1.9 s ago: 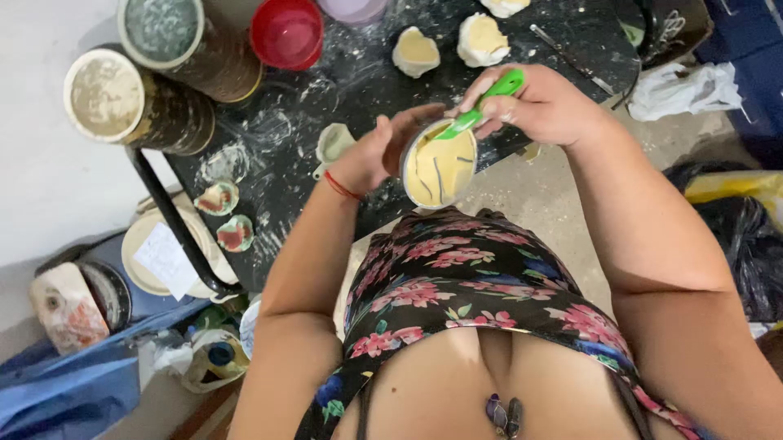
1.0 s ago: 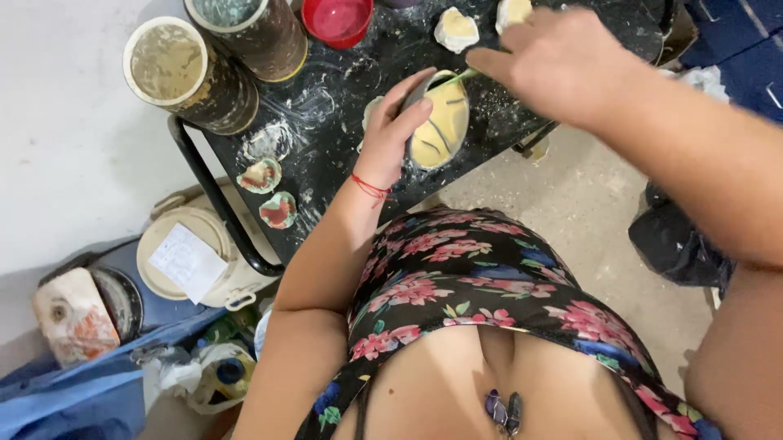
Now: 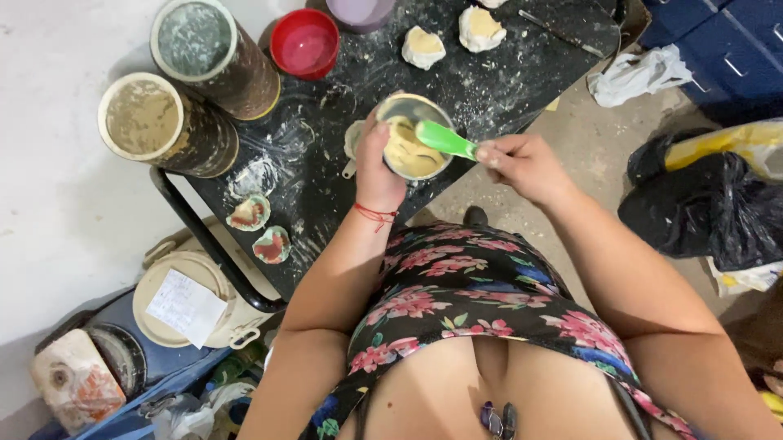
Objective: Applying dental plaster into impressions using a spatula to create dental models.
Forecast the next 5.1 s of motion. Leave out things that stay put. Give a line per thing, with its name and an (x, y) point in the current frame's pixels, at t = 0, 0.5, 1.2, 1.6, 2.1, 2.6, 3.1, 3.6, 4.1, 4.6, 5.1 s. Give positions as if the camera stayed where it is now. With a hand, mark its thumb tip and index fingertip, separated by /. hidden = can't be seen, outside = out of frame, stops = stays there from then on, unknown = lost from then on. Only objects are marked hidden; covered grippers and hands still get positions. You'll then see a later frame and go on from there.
clear plastic mixing cup: (414, 137) (453, 90) (484, 93) (500, 81) (475, 79) (474, 69) (488, 61) (502, 47) (442, 73) (418, 127) (413, 129)
green spatula: (455, 144) (495, 75) (503, 48) (512, 39) (486, 96) (502, 103) (542, 66) (516, 63) (497, 82) (445, 32) (443, 44)
left hand: (382, 121)/(393, 99) (417, 95)/(423, 50) (462, 65)/(468, 46) (489, 98)/(483, 43) (463, 68)/(448, 43) (440, 58)/(442, 45) (455, 38)/(471, 30) (503, 41)/(493, 16) (414, 71)/(407, 61) (386, 121)/(396, 109) (381, 119)/(397, 108)
right hand: (479, 153)/(479, 160) (515, 104)/(512, 84) (511, 37)/(512, 33) (529, 22)/(522, 16) (512, 115)/(507, 111) (528, 121)/(509, 119) (571, 55)/(561, 53) (542, 72)/(527, 55) (519, 89)/(506, 97) (459, 47)/(459, 31) (470, 62)/(452, 33)

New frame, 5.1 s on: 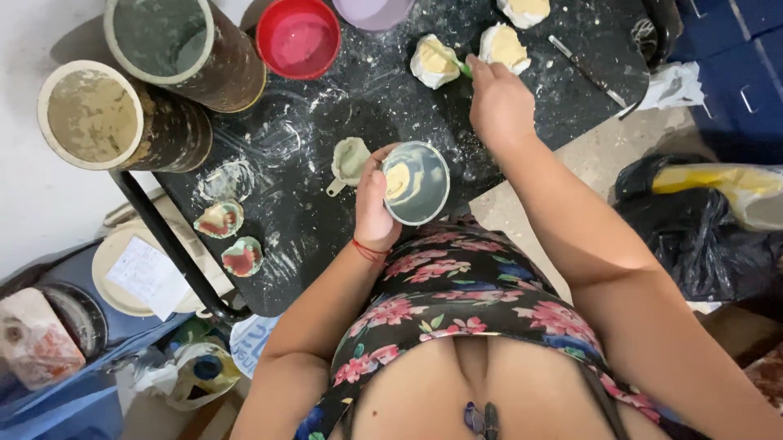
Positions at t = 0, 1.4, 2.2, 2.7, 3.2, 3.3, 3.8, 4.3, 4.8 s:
clear plastic mixing cup: (412, 183) (419, 177) (417, 176) (422, 172) (441, 137) (458, 136) (469, 128) (476, 124) (479, 120)
green spatula: (461, 66) (477, 63) (463, 73) (468, 83) (477, 133) (473, 130) (487, 145) (495, 123) (518, 103)
left hand: (379, 175)/(398, 149) (382, 171)/(400, 146) (379, 171)/(398, 145) (391, 165)/(409, 137) (404, 129)/(425, 94) (427, 136)/(442, 90) (441, 111)/(447, 81) (458, 116)/(464, 73) (459, 116)/(466, 71)
right hand: (488, 92)/(474, 56) (497, 88)/(492, 56) (485, 96)/(475, 64) (488, 104)/(481, 81) (531, 135)/(502, 123) (523, 138)/(496, 124) (525, 174)/(504, 142) (533, 139)/(512, 119) (567, 123)/(548, 96)

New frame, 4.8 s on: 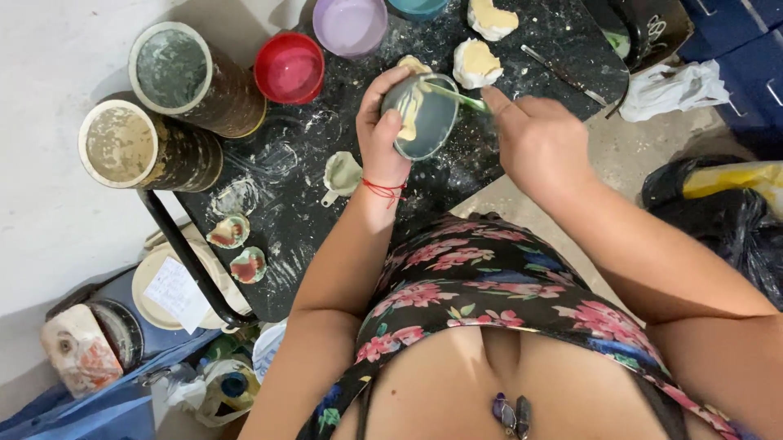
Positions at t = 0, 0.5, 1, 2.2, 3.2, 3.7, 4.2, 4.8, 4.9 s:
clear plastic mixing cup: (421, 116) (401, 106) (385, 125) (366, 170) (386, 177) stops
green spatula: (465, 100) (423, 153) (486, 130) (436, 75) (455, 83) (440, 73) (461, 78) (443, 77) (440, 78)
left hand: (398, 113)/(407, 75) (359, 111)/(375, 72) (349, 105)/(380, 93) (322, 170)/(344, 152) (342, 168)/(367, 152) (344, 169)/(371, 154) (349, 167)/(376, 153) stops
right hand: (514, 115)/(490, 91) (443, 172)/(424, 179) (510, 126)/(494, 120) (458, 89)/(450, 69) (479, 99)/(478, 82) (464, 91)/(454, 64) (476, 95)/(477, 86) (454, 95)/(459, 86) (454, 96)/(454, 80)

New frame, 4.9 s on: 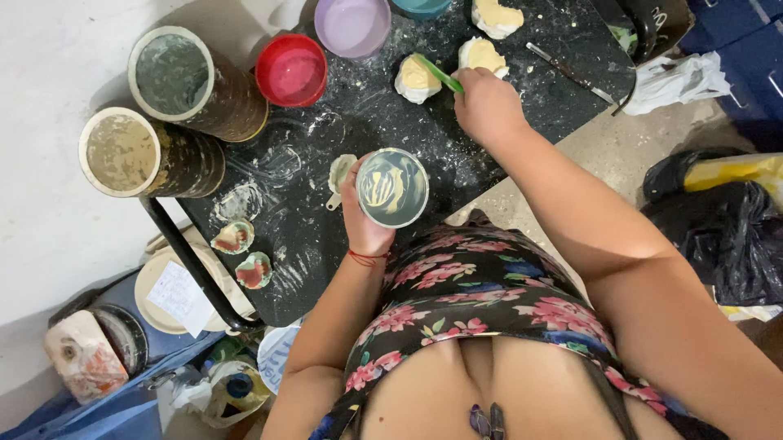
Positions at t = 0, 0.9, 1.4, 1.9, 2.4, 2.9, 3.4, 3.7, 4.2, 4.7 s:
clear plastic mixing cup: (391, 187) (439, 155) (448, 156) (454, 164) stops
green spatula: (445, 79) (463, 156) (491, 140) (498, 118) (522, 92) (486, 130) (414, 244) (404, 234) (424, 229) (444, 207)
brown canister of beige plaster powder: (149, 155) (149, 155) (149, 155) (149, 155) (173, 169) (170, 241) (367, 261) (388, 249) (387, 241) (381, 236)
left hand: (358, 168)/(388, 153) (408, 135)/(420, 122) (405, 157)/(416, 140) (434, 187)/(414, 167) (173, 177)/(139, 177) (196, 300)/(170, 287) (389, 303)/(357, 298) (426, 289)/(406, 277) (428, 276)/(402, 264) (421, 274)/(397, 261)
right hand: (460, 97)/(460, 81) (480, 163)/(478, 156) (502, 145)/(495, 159) (518, 137)/(505, 139) (525, 139)/(523, 124) (501, 173)/(509, 141) (445, 250)/(435, 237) (416, 235)/(413, 236) (437, 215)/(434, 218) (472, 182)/(467, 188)

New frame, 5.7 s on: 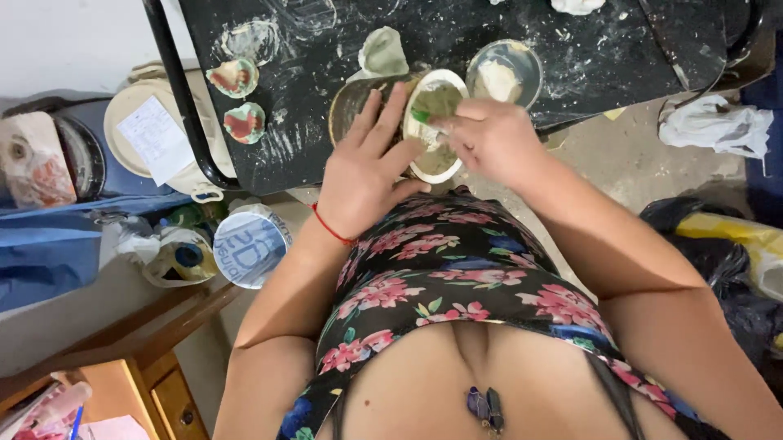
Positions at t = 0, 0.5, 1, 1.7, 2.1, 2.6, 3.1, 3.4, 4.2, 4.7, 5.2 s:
clear plastic mixing cup: (504, 76) (504, 76) (504, 76) (504, 76) (504, 76) (471, 87) (426, 88) stops
green spatula: (423, 117) (438, 137) (487, 107) (553, 80) (535, 85) (506, 101) (447, 117) stops
brown canister of beige plaster powder: (404, 122) (402, 123) (404, 115) (403, 114) (370, 116) outside outside outside stops
purple plastic bowl: outside outside outside outside outside outside outside outside (489, 0) (488, 40) (483, 41)
left hand: (430, 182)/(414, 152) (432, 180)/(418, 149) (437, 174)/(408, 148) (421, 171)/(394, 145) (380, 169)/(349, 152) (181, 3)/outside outside (236, 37)/outside (400, 95)/(401, 69) (399, 109)/(394, 77) (399, 106)/(395, 74)
right hand: (450, 121)/(435, 127) (460, 124)/(459, 120) (534, 91)/(527, 96) (574, 95)/(576, 84) (617, 20)/(556, 61) (511, 66)/(500, 89) outside/(487, 2) outside (502, 61)/(523, 31) (502, 88)/(525, 63) (496, 87)/(529, 71)

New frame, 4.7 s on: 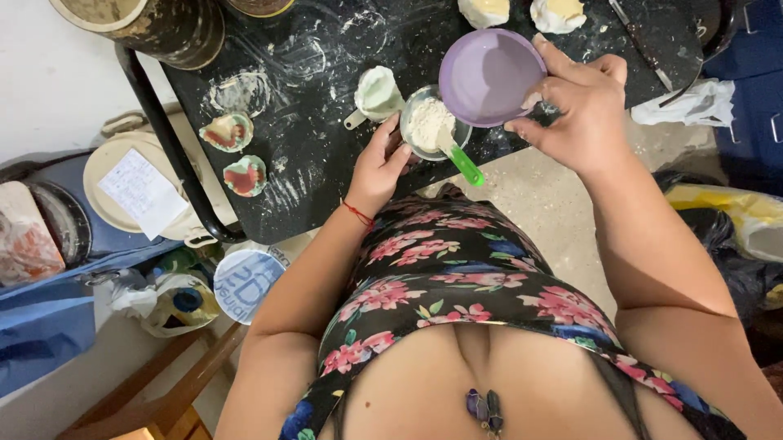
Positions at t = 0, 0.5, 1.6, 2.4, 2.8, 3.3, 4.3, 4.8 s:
green spatula: (458, 155) (458, 155) (458, 155) (458, 155) (459, 159) (489, 132) (474, 129) (462, 130)
purple plastic bowl: (492, 78) (488, 81) (490, 51) hidden hidden hidden hidden hidden
left hand: (407, 147)/(396, 115) (407, 145)/(397, 113) (403, 146)/(395, 115) (384, 176)/(376, 152) (444, 165)/(409, 84) (450, 168)/(427, 85) stops
right hand: (510, 121)/(532, 98) (505, 121)/(538, 106) (513, 98)/(534, 84) outside (452, 172)/(449, 143) (477, 145)/(469, 131) (454, 131)/(458, 137) (442, 128)/(443, 130)

